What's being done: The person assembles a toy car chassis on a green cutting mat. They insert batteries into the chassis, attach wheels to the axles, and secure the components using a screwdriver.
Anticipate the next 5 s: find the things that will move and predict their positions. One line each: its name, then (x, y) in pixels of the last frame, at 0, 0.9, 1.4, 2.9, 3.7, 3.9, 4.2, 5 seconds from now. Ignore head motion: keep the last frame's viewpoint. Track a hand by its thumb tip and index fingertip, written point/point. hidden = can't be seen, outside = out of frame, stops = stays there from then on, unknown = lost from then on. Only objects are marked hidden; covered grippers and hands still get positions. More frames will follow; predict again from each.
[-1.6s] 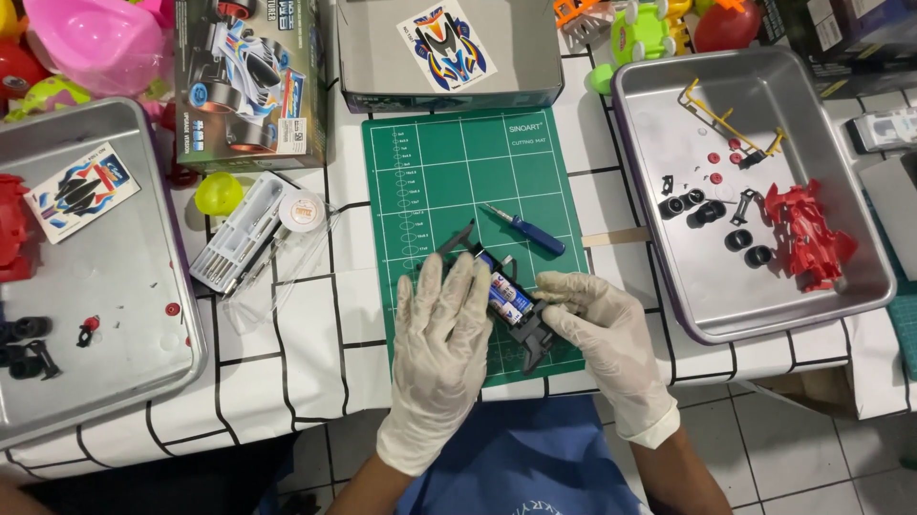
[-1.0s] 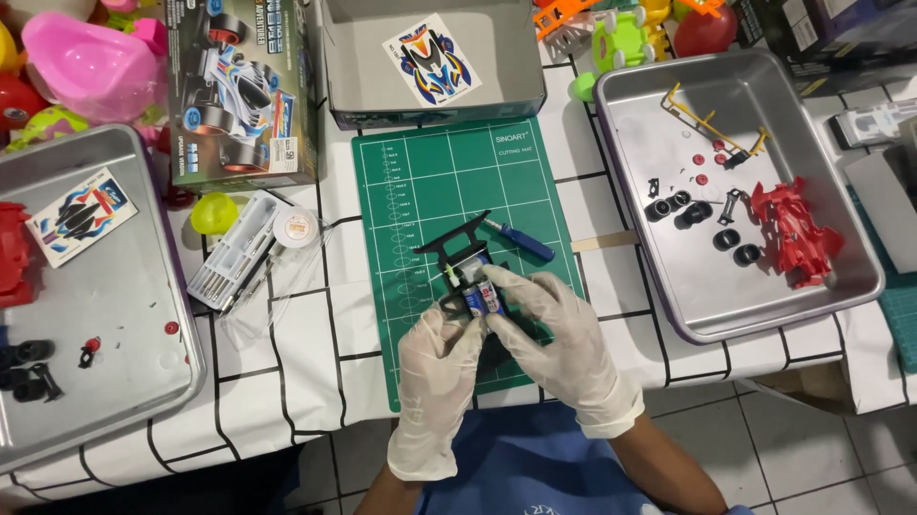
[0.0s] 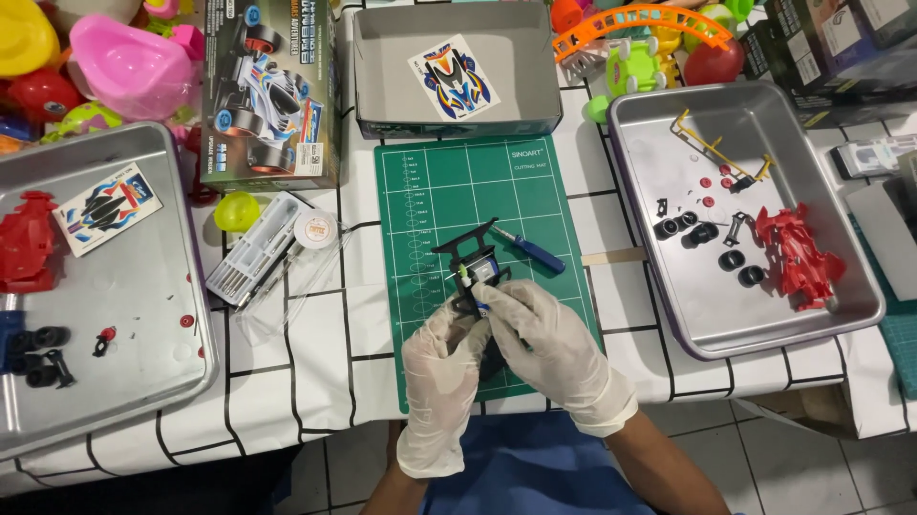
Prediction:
black toy car chassis: (480, 286) (488, 314) (491, 296) (489, 300) (492, 297) (494, 295) (489, 294) (506, 296)
blue AA battery: (483, 305) (384, 286) hidden (142, 367) stops
blue-handled screwdriver: (533, 250) (533, 250) (533, 250) (569, 255) (566, 248) stops
left hand: (490, 322)/(478, 289) (498, 319)/(452, 271) (497, 328)/(444, 281) (522, 361)/(479, 321) (509, 360)/(476, 306) (503, 363)/(477, 316) (499, 361)/(479, 320) (526, 366)/(491, 335)
right hand: (494, 310)/(485, 287) (375, 287)/(357, 263) (124, 374)/(108, 371) (568, 271)/(580, 248) (542, 349)/(540, 321) (518, 340)/(516, 315) (508, 335)/(498, 316) (532, 344)/(538, 299)

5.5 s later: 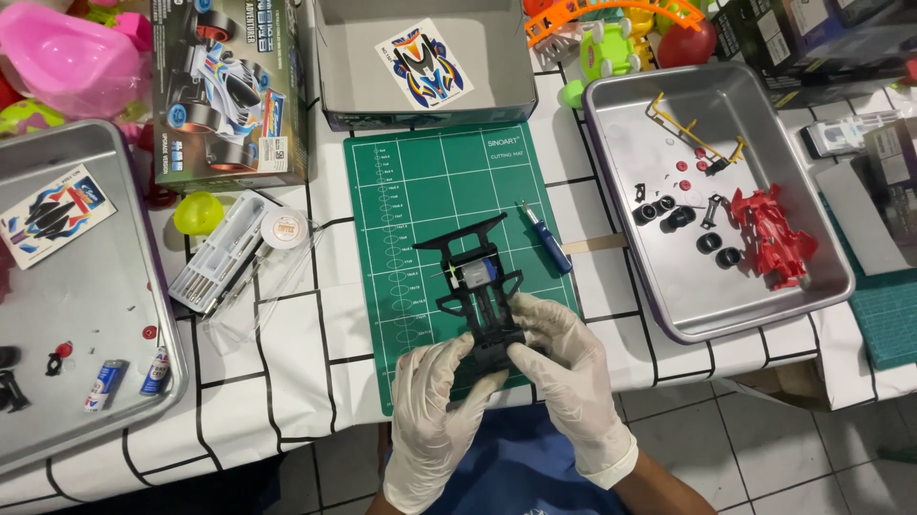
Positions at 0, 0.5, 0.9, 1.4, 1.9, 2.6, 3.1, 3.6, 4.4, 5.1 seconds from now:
black plastic battery clip: (712, 210) (712, 210) (712, 210) (717, 205) (604, 307) (476, 307) (466, 302) (464, 298) (474, 294) hidden
left hand: (505, 368)/(464, 339) (498, 365)/(464, 324) (489, 364)/(459, 323) (493, 364)/(462, 321) (513, 371)/(491, 315) (478, 320)/(467, 296) (496, 359)/(435, 312) (496, 362)/(450, 328) (496, 368)/(462, 305) (485, 376)/(453, 322)
right hand: (512, 349)/(521, 300) (507, 335)/(505, 314) (658, 290)/(645, 264) (731, 213)/(722, 182) (620, 318)/(624, 296) (485, 313)/(480, 302) (476, 317)/(466, 302) (482, 314)/(470, 301) (517, 314)/(493, 298) (720, 256)/(711, 233)

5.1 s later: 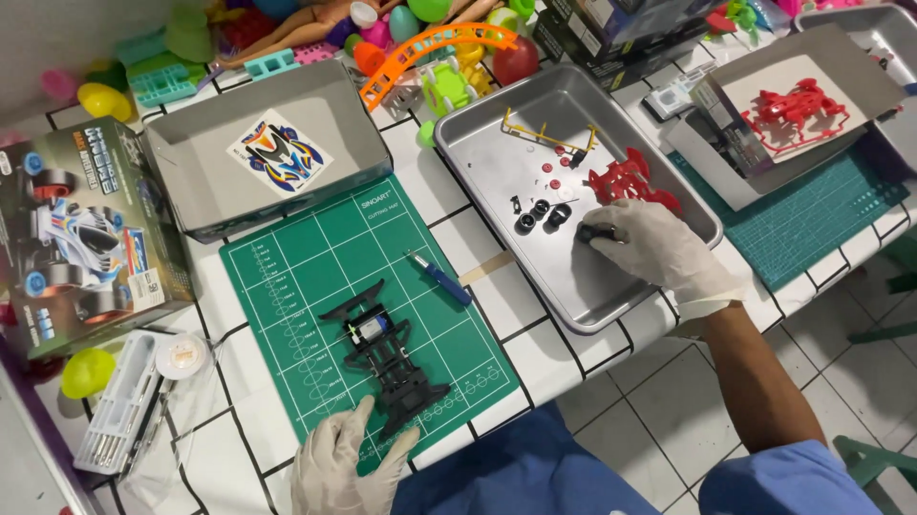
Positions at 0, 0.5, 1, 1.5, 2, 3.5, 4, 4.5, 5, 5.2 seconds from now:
black toy wheel: (552, 225) (555, 216) (646, 211) (652, 236) (502, 389) (430, 460) (436, 467) (441, 478) (431, 489) (433, 508)
black toy tire: (539, 210) (539, 210) (539, 210) (549, 195) (483, 388) (410, 468) (424, 473) (434, 481) (424, 491) (426, 511)
left hand: (416, 431)/(364, 392) (400, 446)/(364, 413) (536, 268)/(558, 245) (553, 203)/(559, 187) (493, 409)/(474, 382) (428, 480)/(398, 468) (438, 483)/(410, 463) (444, 488)/(422, 465) (426, 490)/(405, 469) (422, 508)/(414, 501)
right hand: (595, 243)/(584, 223) (560, 228)/(553, 206) (640, 221)/(650, 189) (652, 244)/(659, 217) (505, 413)/(513, 373) (432, 477)/(422, 439) (438, 498)/(432, 450) (431, 503)/(418, 455) (426, 505)/(422, 458) outside/(428, 487)

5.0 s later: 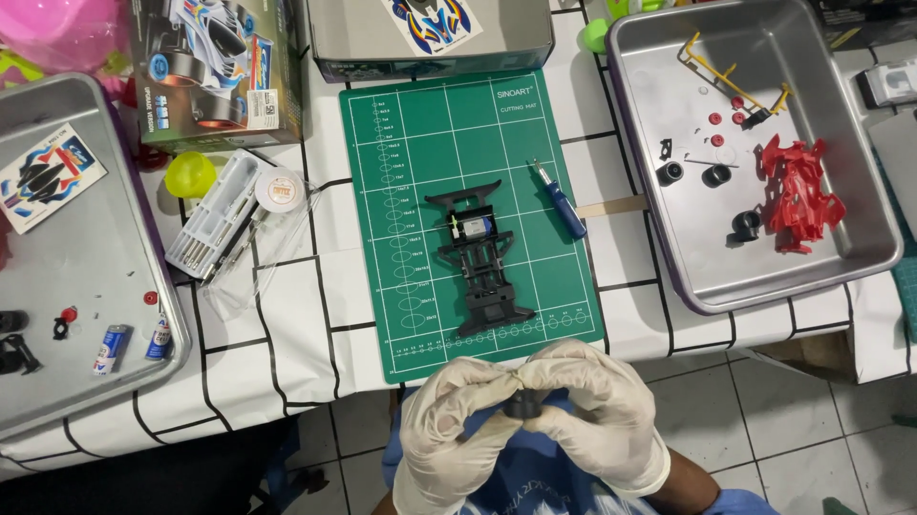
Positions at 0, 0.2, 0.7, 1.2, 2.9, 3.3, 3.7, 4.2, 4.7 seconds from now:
black toy wheel: (523, 405) (522, 424) (525, 396) (709, 225) (696, 220) (696, 220) (717, 213) (748, 204) (650, 275)
black toy tire: (523, 405) (522, 424) (530, 397) hidden hidden hidden hidden hidden hidden
thin metal axle: (708, 162) (708, 162) (708, 162) (708, 162) hidden (735, 147) (771, 173) (776, 230) (596, 283)
left hand: (523, 404)/(510, 377) (523, 420)/(512, 411) (530, 403)/(519, 374) (496, 409)/(497, 355) unknown
right hand: (527, 418)/(531, 373) (527, 439)/(530, 402) (538, 407)/(546, 384) (724, 241)/(717, 209) (772, 171)/(753, 123) (755, 168)/(735, 142) (811, 194)/(791, 174) (826, 242)/(817, 222) (656, 308)/(652, 287)

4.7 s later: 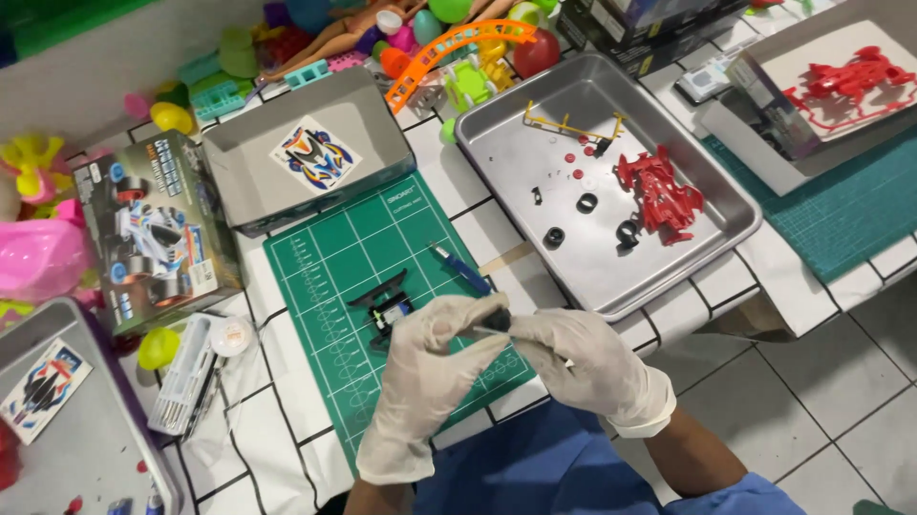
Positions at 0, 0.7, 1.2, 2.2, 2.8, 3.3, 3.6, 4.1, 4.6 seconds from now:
black toy wheel: (496, 320) (398, 432) (396, 414) (379, 422) (367, 441) (371, 442) (355, 455) (376, 460) (396, 465)
thin metal axle: (497, 332) (434, 428) (415, 407) (408, 427) (388, 437) (390, 433) (379, 447) (398, 450) (417, 453)
left hand: (505, 337)/(501, 309) (418, 429)/(393, 408) (401, 428)/(372, 391) (387, 430)/(375, 423) (368, 450)/(351, 420) (351, 463)/(336, 434) (302, 399)/(337, 322) (292, 448)/(339, 346) (404, 480)/(385, 440)
right hand: (523, 343)/(509, 328) (466, 430)/(435, 413) (449, 409)/(422, 393) (453, 427)/(416, 409) (425, 429)/(405, 431) (409, 434)/(408, 441) (414, 432)/(390, 445) (419, 447)/(393, 458) (435, 452)/(415, 439)

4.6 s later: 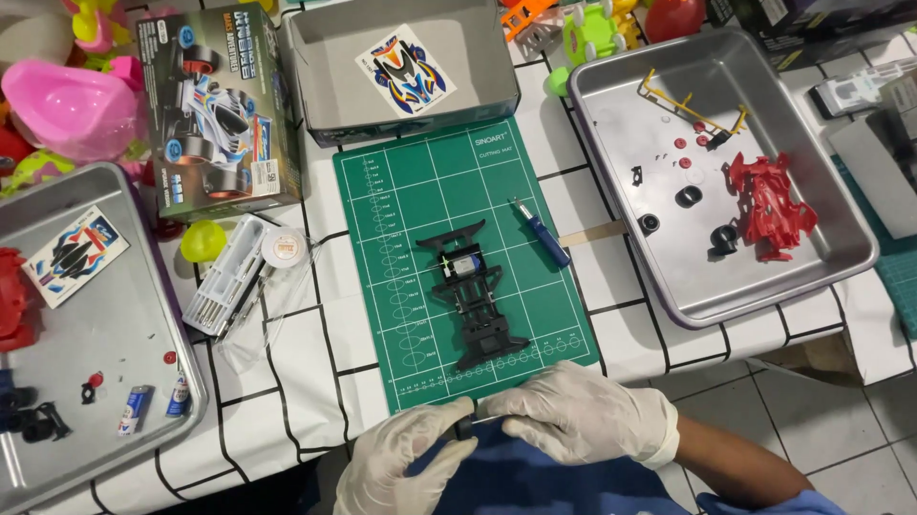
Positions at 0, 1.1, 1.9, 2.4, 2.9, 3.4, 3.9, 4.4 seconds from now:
black toy car chassis: (471, 295) (472, 296) (473, 295) (463, 307) (465, 297) (444, 299) (442, 306) (440, 299)
black toy wheel: (466, 426) (414, 382) (417, 370) (446, 362) (441, 352) (445, 357) hidden hidden
thin metal axle: (489, 419) (449, 363) (451, 352) (460, 355) (457, 349) (458, 348) hidden hidden
left hand: (469, 444)/(461, 399) (423, 388)/(411, 364) (427, 377)/(417, 346) (460, 369)/(446, 337) (451, 362)/(446, 340) (461, 365)/(446, 340) (455, 358)/(456, 340) (466, 352)/(453, 331)
right hand: (510, 424)/(487, 404) (471, 371)/(501, 290) (471, 372)/(501, 293) (461, 394)/(497, 304) (503, 349)/(508, 306) (496, 335)/(491, 301) (496, 338)/(487, 310) (485, 323)/(476, 305)

